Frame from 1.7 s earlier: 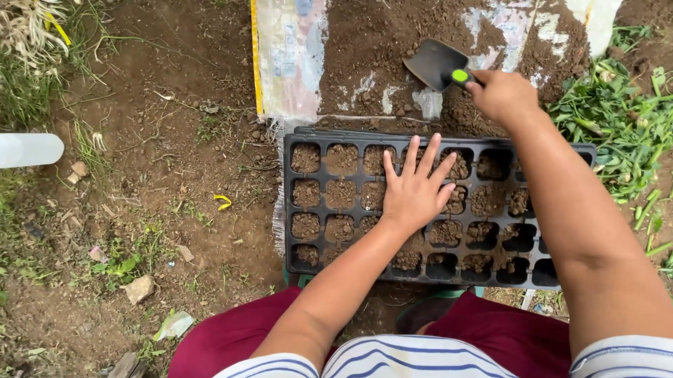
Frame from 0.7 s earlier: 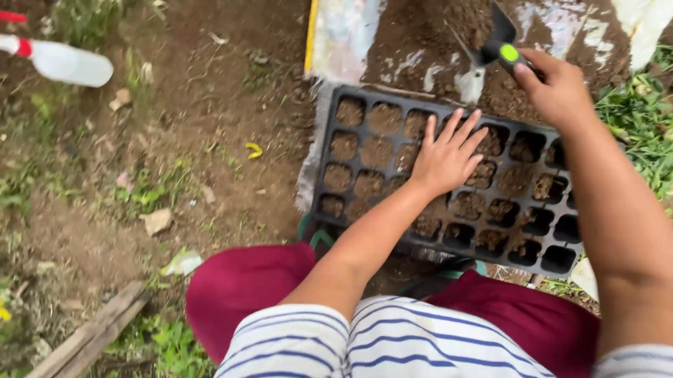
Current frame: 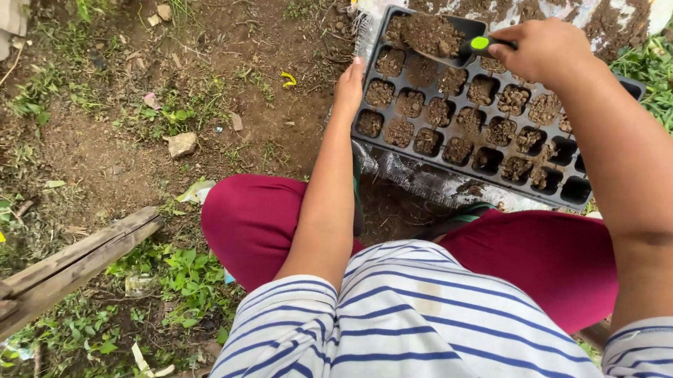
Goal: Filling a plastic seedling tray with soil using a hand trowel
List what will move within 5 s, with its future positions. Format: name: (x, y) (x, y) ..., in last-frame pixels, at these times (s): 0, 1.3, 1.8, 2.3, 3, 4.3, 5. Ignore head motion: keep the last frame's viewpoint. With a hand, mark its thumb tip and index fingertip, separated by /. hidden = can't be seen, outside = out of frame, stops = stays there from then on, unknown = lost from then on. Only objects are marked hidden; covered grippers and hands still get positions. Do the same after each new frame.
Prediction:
black hand trowel with green dot: (463, 41) (431, 118) (462, 73) (531, 14) outside (446, 106) (467, 92)
left hand: (356, 60)/(362, 62) (364, 92)/(365, 79) (396, 112)/(374, 84) (418, 67)/(395, 32) (411, 53)/(394, 19) (358, 113)/(349, 94) (393, 124)/(367, 96)
right hand: (492, 47)/(500, 36) (466, 118)/(463, 103) (509, 94)/(503, 70) (553, 31)/(556, 31) (500, 10)/(497, 15) (485, 111)/(478, 96) (508, 100)/(495, 82)

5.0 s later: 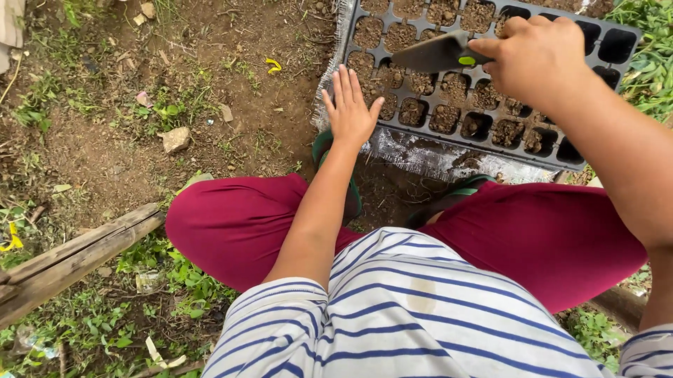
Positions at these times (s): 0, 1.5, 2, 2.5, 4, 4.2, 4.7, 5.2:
black hand trowel with green dot: (450, 54) outside outside (551, 46) (515, 129) (550, 125) (571, 83) outside
left hand: (380, 98)/(351, 71) (426, 43)/(426, 8) (429, 42)/(431, 5) (430, 85)/(420, 56) (403, 96)/(395, 66) (428, 109)/(423, 77) (477, 93)/(473, 58) (480, 42)/(486, 7)
right hand: (495, 57)/(480, 38) outside outside (576, 71)/(594, 48) (550, 147)/(554, 123) (593, 145)/(603, 120) (599, 102)/(614, 84) (636, 46)/(644, 9)

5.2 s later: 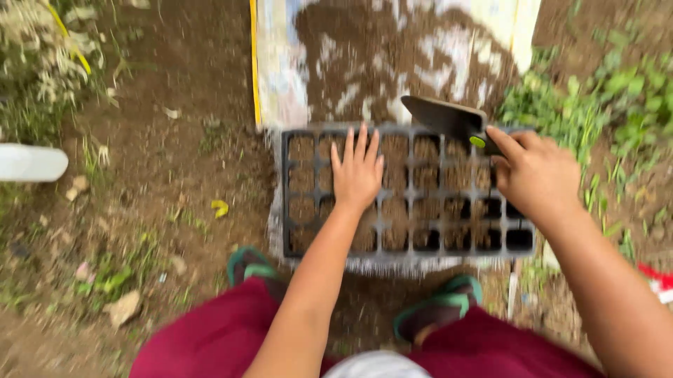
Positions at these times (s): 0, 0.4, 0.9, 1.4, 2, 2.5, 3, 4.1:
black hand trowel with green dot: (465, 126) (347, 106) (335, 83) (357, 59) (381, 28) (479, 126) (477, 187) (478, 242)
left hand: (381, 161)/(375, 135) (361, 157)/(355, 129) (350, 157)/(346, 133) (350, 157)/(346, 132) (355, 155)/(349, 128) (382, 161)/(373, 133) (401, 211)/(397, 183) (415, 233)/(414, 205)
right hand: (498, 161)/(491, 134) (368, 105)/(376, 109) (349, 79)/(364, 89) (369, 57)/(385, 64) (391, 47)/(405, 42) (497, 146)/(511, 129) (496, 206)/(511, 189) (510, 259)/(506, 232)

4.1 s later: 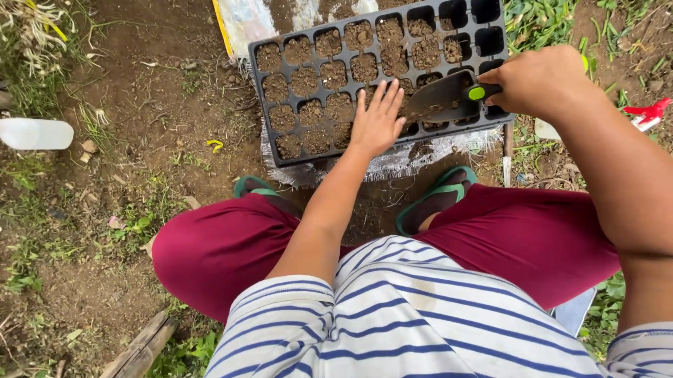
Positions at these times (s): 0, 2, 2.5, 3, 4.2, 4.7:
black hand trowel with green dot: (461, 96) hidden hidden outside (412, 50) (403, 20)
left hand: (403, 116)/(399, 89) (300, 30)/(294, 9) (306, 40)/(300, 16) (298, 32)/(288, 3) (356, 87)/(340, 61) (362, 66)/(352, 42)
right hand: (494, 101)/(489, 77) outside unknown

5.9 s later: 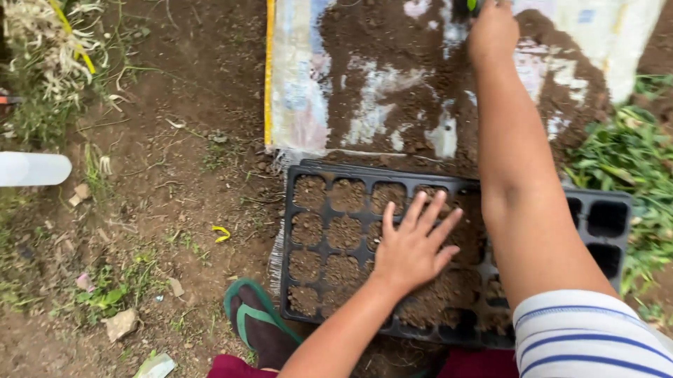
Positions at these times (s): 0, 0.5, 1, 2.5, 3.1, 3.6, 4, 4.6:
black hand trowel with green dot: (466, 5) (405, 28) (433, 48) (658, 283) (642, 340) (611, 262) (571, 231) (377, 124)
left hand: (456, 247)/(457, 208) (451, 247)/(452, 210) (455, 256)/(457, 219) (536, 243)/(542, 204) (494, 320)/(509, 285) (497, 277)/(510, 237) (448, 252)/(455, 215) (442, 245)/(446, 205)
right hand: (478, 23)/(487, 11) (421, 51)/(417, 34) (463, 85)/(451, 69) outside outside (662, 319)/(660, 290) (621, 277)/(622, 246) (403, 124)/(406, 128)

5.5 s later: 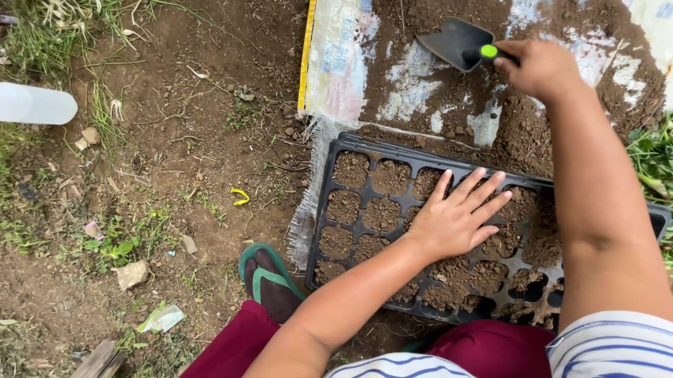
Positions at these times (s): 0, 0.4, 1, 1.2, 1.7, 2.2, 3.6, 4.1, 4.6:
black hand trowel with green dot: (472, 48) (451, 40) (453, 10) (507, 25) outside (645, 344) (615, 355) (633, 352) (657, 344)
left hand: (497, 230)/(508, 190) (494, 232)/(505, 193) (495, 237)/(505, 199) (501, 241)/(517, 205) (525, 228)/(541, 195) (511, 269)/(524, 239) (504, 330)/(525, 303) (500, 245)/(541, 233) (543, 217)/(560, 214)
right hand: (500, 63)/(501, 49) (466, 62)/(472, 45) (463, 44)/(467, 17) (518, 69)/(525, 36) outside outside outside outside outside

